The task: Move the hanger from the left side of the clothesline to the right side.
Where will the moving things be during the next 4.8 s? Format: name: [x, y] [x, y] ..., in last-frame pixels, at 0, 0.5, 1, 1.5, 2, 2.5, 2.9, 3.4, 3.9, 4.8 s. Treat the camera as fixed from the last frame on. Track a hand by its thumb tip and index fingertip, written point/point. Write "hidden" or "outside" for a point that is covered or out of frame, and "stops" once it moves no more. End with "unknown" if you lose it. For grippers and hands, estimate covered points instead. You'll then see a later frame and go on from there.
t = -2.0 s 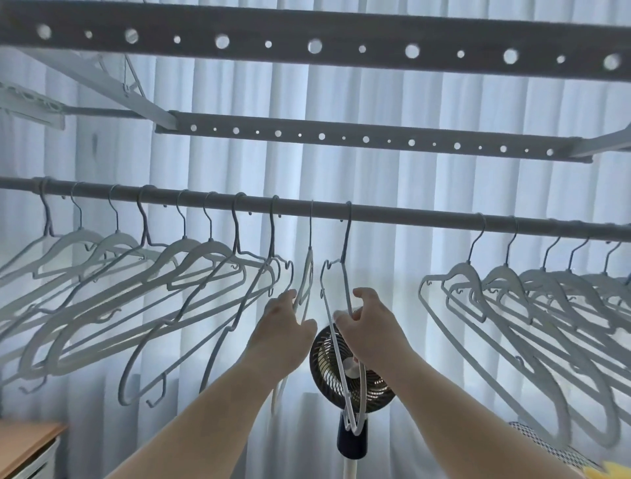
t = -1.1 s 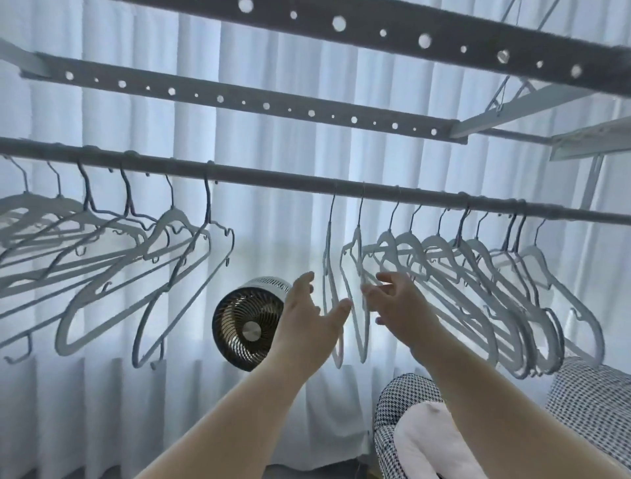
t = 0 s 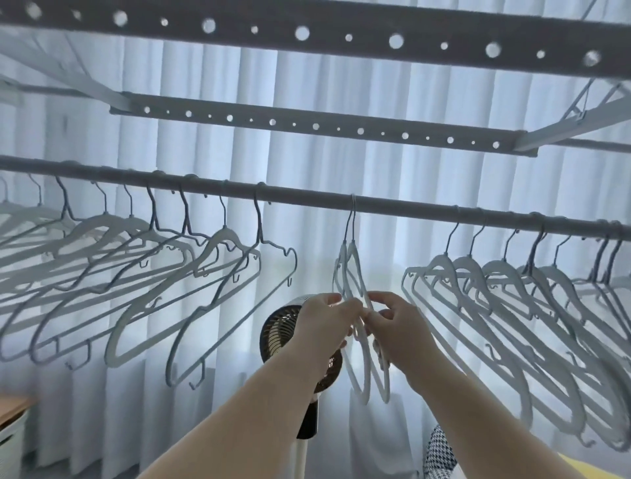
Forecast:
white plastic hanger: [350, 316] [277, 306] [271, 305] [279, 300] stops
white plastic hanger: [369, 316] [311, 306] [335, 312] [329, 312] [318, 301] stops
white plastic hanger: [471, 331] [471, 331] [471, 331] [471, 331] [471, 331] [471, 331] [466, 334] [433, 320] [394, 312] [349, 315]
white plastic hanger: [508, 336] [508, 336] [508, 336] [508, 336] [508, 336] [508, 336] [486, 335] [468, 331] [441, 328] [392, 321]
left hand: [357, 300]/[348, 294] [274, 293]/[282, 287] [270, 294]/[277, 278] [281, 287]/[277, 276] [318, 278]/[324, 252] [485, 338]/[476, 320] [508, 346]/[508, 358] [436, 342]/[457, 353] [397, 323]/[398, 317] [357, 323]/[361, 321]
right hand: [359, 302]/[358, 288] [312, 299]/[312, 280] [335, 305]/[335, 284] [329, 302]/[331, 285] [377, 283]/[378, 268] [527, 332]/[518, 311] [484, 339]/[480, 327] [466, 340]/[460, 314] [437, 315]/[429, 305] [393, 310]/[383, 299]

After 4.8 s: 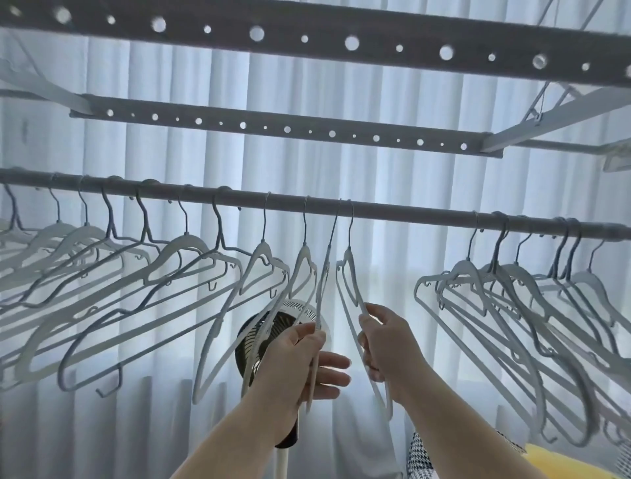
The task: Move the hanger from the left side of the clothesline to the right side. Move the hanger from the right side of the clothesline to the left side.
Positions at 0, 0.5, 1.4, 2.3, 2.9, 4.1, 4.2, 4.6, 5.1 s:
white plastic hanger: [319, 321] [329, 322] [334, 320] [309, 317] stops
white plastic hanger: [363, 326] [391, 327] [382, 328] [345, 319] stops
white plastic hanger: [481, 341] [481, 341] [481, 341] [481, 341] [493, 326] [402, 317] stops
gray wire hanger: [523, 348] [523, 348] [523, 348] [523, 348] [509, 341] [485, 331] [487, 332] [488, 337] [447, 338]
left hand: [324, 330]/[328, 328] [339, 331]/[341, 326] [343, 318]/[326, 312] [465, 358]/[482, 347] [492, 362]/[486, 340] [376, 328]/[394, 347] [373, 330]/[390, 347] [374, 337]/[388, 352] [382, 340]/[398, 361]
right hand: [362, 314]/[352, 303] [390, 318]/[381, 305] [390, 307]/[395, 298] [537, 329]/[525, 308] [525, 329]/[511, 297] [481, 321]/[492, 314] [478, 321]/[491, 318] [508, 335]/[510, 330] [465, 326]/[466, 323]

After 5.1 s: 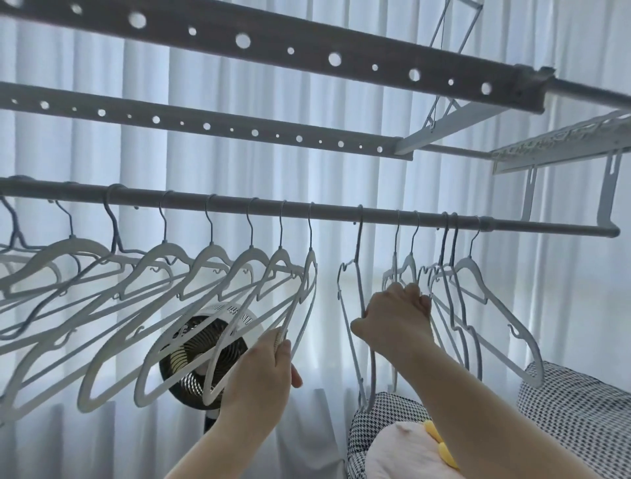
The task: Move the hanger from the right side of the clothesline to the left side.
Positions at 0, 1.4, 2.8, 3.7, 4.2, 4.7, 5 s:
gray wire hanger: [355, 326] [346, 327] [322, 325] stops
white plastic hanger: [393, 311] [393, 311] [423, 322] [369, 314] [364, 313] stops
white plastic hanger: [414, 306] [414, 306] [435, 320] [416, 322] [412, 321] [412, 315] [412, 315]
left hand: [280, 334]/[293, 353] [311, 342]/[289, 306] [442, 353]/[459, 357] [357, 337]/[356, 341] [354, 335]/[350, 335] [398, 325]/[367, 300] [477, 356]/[480, 333]
right hand: [360, 314]/[365, 310] [349, 310]/[357, 292] [456, 316]/[445, 293] [427, 316]/[415, 301] [424, 320]/[413, 312] [432, 294]/[433, 274] [473, 324]/[464, 302]

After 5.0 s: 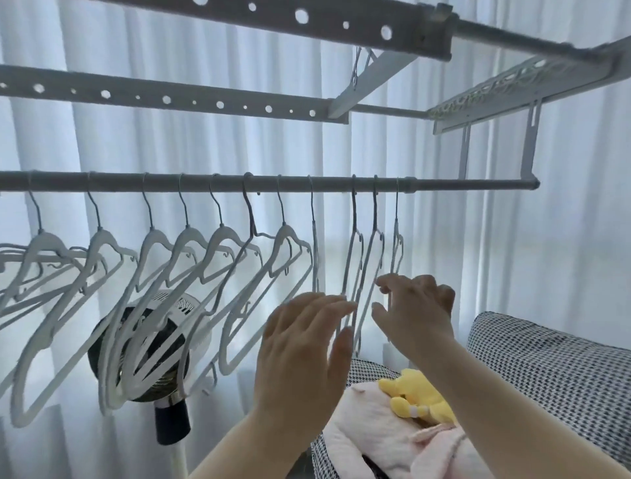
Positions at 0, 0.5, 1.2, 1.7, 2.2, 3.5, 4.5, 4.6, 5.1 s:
gray wire hanger: [350, 291] [347, 291] [370, 291] [353, 293] [351, 291] [365, 288] [365, 291] [366, 290] [369, 285]
gray wire hanger: [370, 291] [370, 286] [388, 295] [377, 293] [385, 290] [444, 288] stops
white plastic hanger: [396, 272] [396, 272] [396, 272] [396, 272] [396, 272] [401, 270] [379, 273] stops
left hand: [350, 323]/[355, 299] [336, 310]/[354, 296] [383, 319]/[402, 317] [362, 320]/[379, 319] [349, 324]/[365, 321] [379, 302]/[355, 276] [374, 315]/[357, 287] [376, 314]/[360, 286] [383, 312]/[364, 286]
right hand: [377, 288]/[372, 267] [349, 286]/[357, 275] [396, 291]/[381, 272] [384, 292]/[372, 280] [389, 295]/[377, 281] [456, 273]/[456, 255] [441, 294]/[426, 278] [440, 293]/[427, 279] [448, 289]/[432, 278]

